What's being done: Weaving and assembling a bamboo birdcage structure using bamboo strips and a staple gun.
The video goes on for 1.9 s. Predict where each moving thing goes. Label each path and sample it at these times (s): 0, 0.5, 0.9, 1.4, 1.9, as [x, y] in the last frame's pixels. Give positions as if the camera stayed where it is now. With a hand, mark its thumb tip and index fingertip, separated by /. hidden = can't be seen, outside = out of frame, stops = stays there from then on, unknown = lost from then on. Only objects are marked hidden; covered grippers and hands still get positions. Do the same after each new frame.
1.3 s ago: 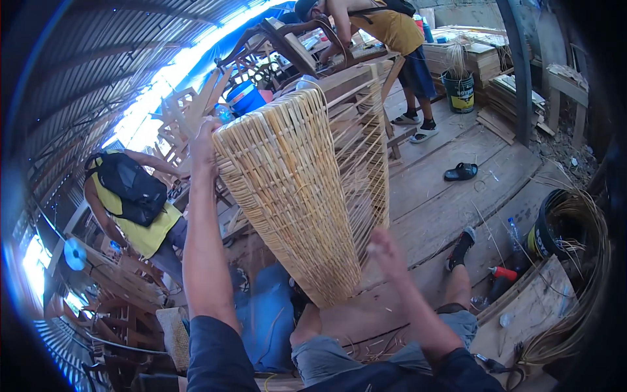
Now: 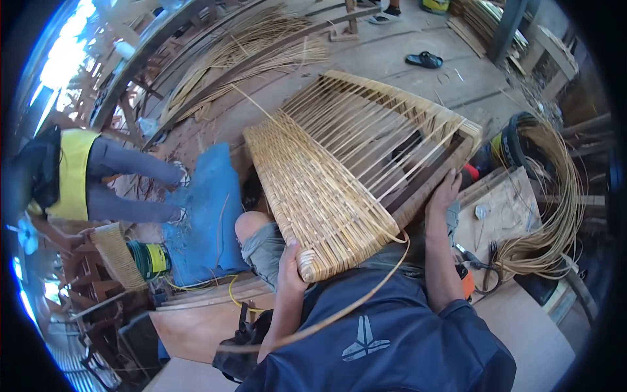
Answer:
partly woven wooden frame panel: [351, 171] [361, 169] [370, 173] [411, 186] [411, 186]
long thin bamboo weaving strip: [348, 310] [348, 310] [340, 295] [460, 198] [459, 163]
left hand: [292, 242]/[303, 233] [291, 247]/[300, 243] [324, 286]/[321, 256] [327, 145]/[340, 146] [359, 225]/[356, 211]
right hand: [454, 169]/[458, 167] [451, 173]/[459, 164] [409, 247]/[406, 237] [459, 147]/[455, 152] [455, 165]/[445, 162]

